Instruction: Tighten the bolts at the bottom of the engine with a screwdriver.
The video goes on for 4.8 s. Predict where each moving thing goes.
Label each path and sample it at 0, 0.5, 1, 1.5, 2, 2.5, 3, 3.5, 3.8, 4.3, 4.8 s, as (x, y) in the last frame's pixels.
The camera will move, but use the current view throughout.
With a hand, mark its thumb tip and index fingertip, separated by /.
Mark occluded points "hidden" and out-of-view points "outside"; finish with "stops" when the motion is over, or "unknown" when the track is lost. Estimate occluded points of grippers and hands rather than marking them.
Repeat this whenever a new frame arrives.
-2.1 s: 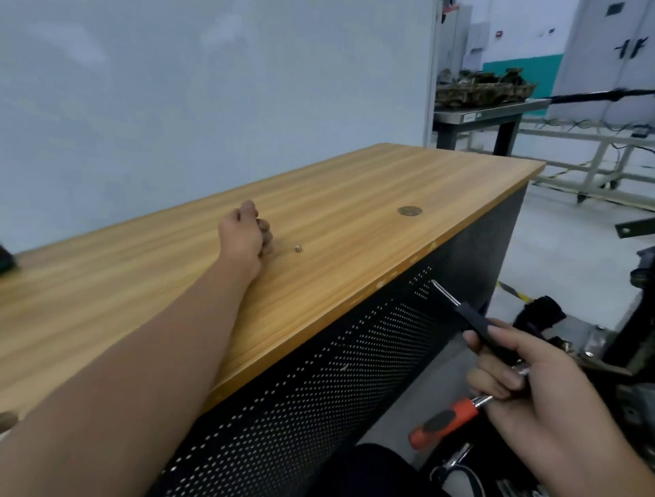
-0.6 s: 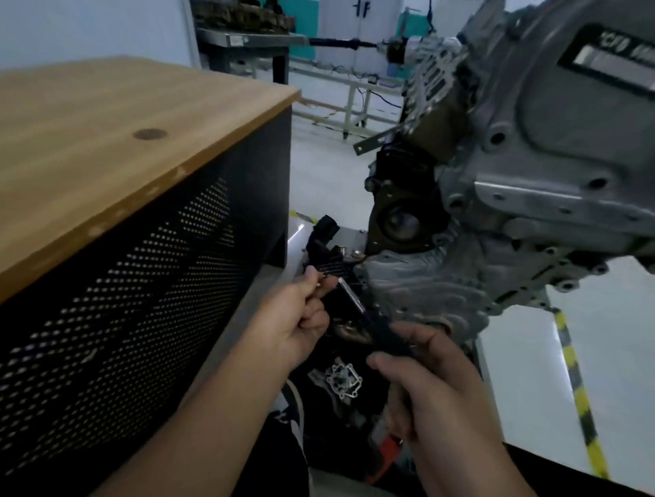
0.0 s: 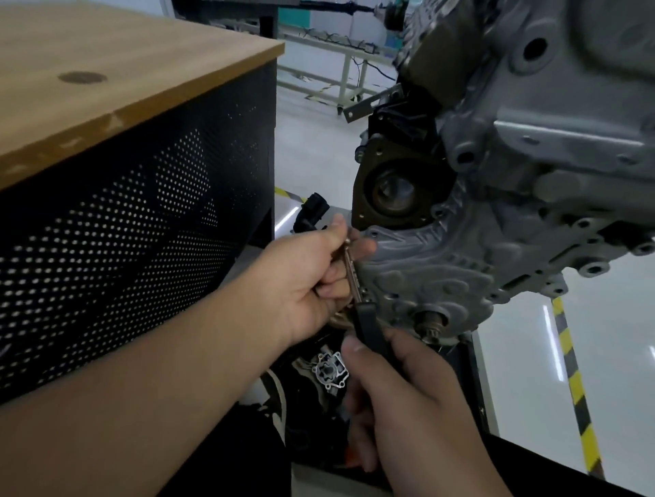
black screwdriver with red-handled ratchet: (370, 330) (403, 314) (398, 313) (397, 306) (393, 306) (408, 300) (397, 300) (398, 293) (396, 290) (395, 298) (394, 302)
small metal bolt: (347, 242) hidden hidden hidden (369, 235) (384, 238) hidden hidden hidden (375, 237) (374, 237)
left hand: (346, 221)/(356, 239) (385, 229)/(388, 248) (367, 227)/(370, 242) (370, 229)/(377, 240) (368, 245)/(368, 239) (378, 237)/(362, 240) (362, 229)/(362, 237) (369, 222)/(364, 244) (385, 228)/(363, 239) (373, 236)/(368, 237) (375, 232)/(370, 238)
right hand: (341, 336)/(335, 345) (375, 319)/(371, 321) (373, 315)/(372, 320) (373, 305)/(369, 313) (368, 306)/(366, 305) (381, 293)/(380, 306) (369, 300)/(375, 289) (372, 308)/(373, 315) (372, 307)/(374, 312) (378, 300)/(377, 296) (378, 302)/(384, 292)

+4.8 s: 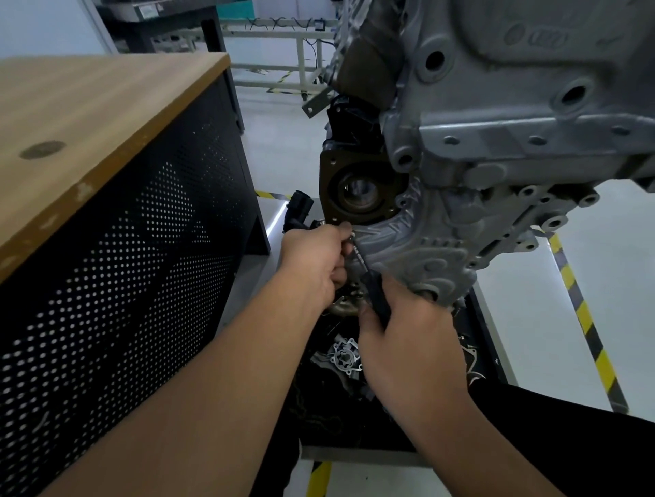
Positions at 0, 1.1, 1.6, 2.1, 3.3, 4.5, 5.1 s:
right hand: (362, 299)/(366, 288) (364, 301)/(363, 296) (356, 301)/(361, 308) (350, 300)/(344, 301) (359, 300)/(361, 295) (365, 303)/(363, 299) (370, 302)/(367, 306)

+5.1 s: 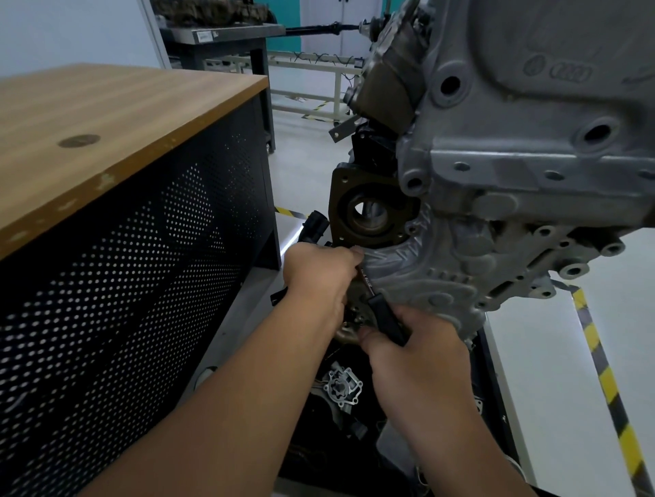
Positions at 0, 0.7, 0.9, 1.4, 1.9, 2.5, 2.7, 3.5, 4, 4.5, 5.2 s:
black screwdriver with red-handled ratchet: (387, 319) (386, 315) (385, 315) (389, 313) (426, 307) (447, 319) (448, 319) (448, 318) (445, 323) (446, 321) (439, 302)
small metal bolt: hidden hidden hidden hidden (376, 255) (402, 245) (402, 244) hidden hidden hidden hidden
left hand: (362, 251)/(349, 258) (351, 257)/(348, 256) (360, 253)/(348, 257) (342, 256)/(342, 250) (386, 225)/(379, 244) (407, 229)/(403, 237) (403, 219)/(400, 241) (396, 228)/(411, 228) (402, 238)/(415, 237) (411, 226)/(407, 249) (409, 234)/(405, 240)
right hand: (366, 328)/(362, 331) (363, 324)/(362, 311) (365, 326)/(364, 316) (364, 322)/(363, 309) (396, 314)/(398, 307) (417, 328)/(421, 313) (413, 323)/(420, 312) (424, 331)/(416, 309) (414, 330)/(416, 317) (416, 331)/(416, 317) (409, 315)/(414, 308)

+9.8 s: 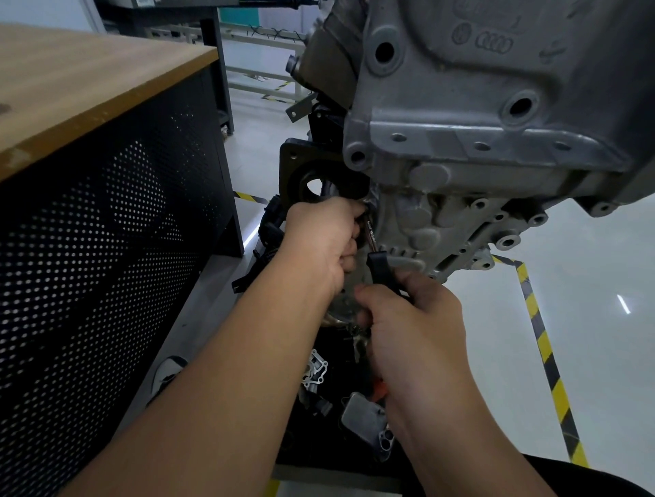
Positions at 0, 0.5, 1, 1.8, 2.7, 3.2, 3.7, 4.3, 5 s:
black screwdriver with red-handled ratchet: (383, 273) (383, 273) (381, 273) (382, 272) (392, 278) (392, 281) (389, 278) (382, 286) (382, 283)
right hand: (358, 287)/(356, 278) (357, 291)/(353, 279) (358, 289)/(354, 265) (357, 290)/(352, 280) (376, 290)/(380, 261) (372, 290)/(383, 253) (363, 274)/(370, 266) (360, 284)/(359, 271) (356, 281)/(360, 266)

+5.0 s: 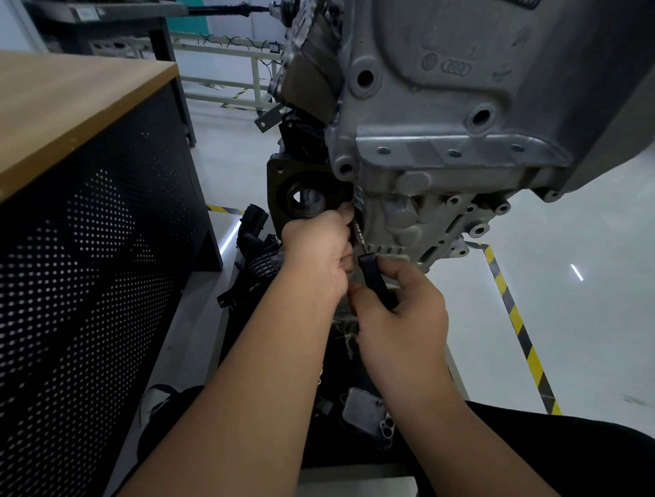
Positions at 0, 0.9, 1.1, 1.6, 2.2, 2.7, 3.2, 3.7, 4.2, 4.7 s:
black screwdriver with red-handled ratchet: (378, 281) (365, 265) (363, 286) (362, 300) (366, 297) (368, 291) (374, 291) (382, 297) (373, 269) (402, 297)
left hand: (353, 211)/(344, 218) (345, 216)/(354, 231) (354, 223)/(362, 245) (355, 221)/(351, 227) (353, 208)/(350, 225) (356, 211)/(359, 225) (368, 231)/(380, 253) (379, 238)/(399, 269) (363, 235)/(364, 259) (338, 273)/(358, 270)
right hand: (353, 282)/(357, 268) (349, 286)/(370, 263) (337, 333)/(364, 272) (348, 369)/(368, 286) (363, 364)/(376, 285) (361, 359)/(379, 280) (372, 341)/(386, 276) (396, 343)/(402, 362) (382, 311)/(363, 317) (393, 312)/(393, 339)

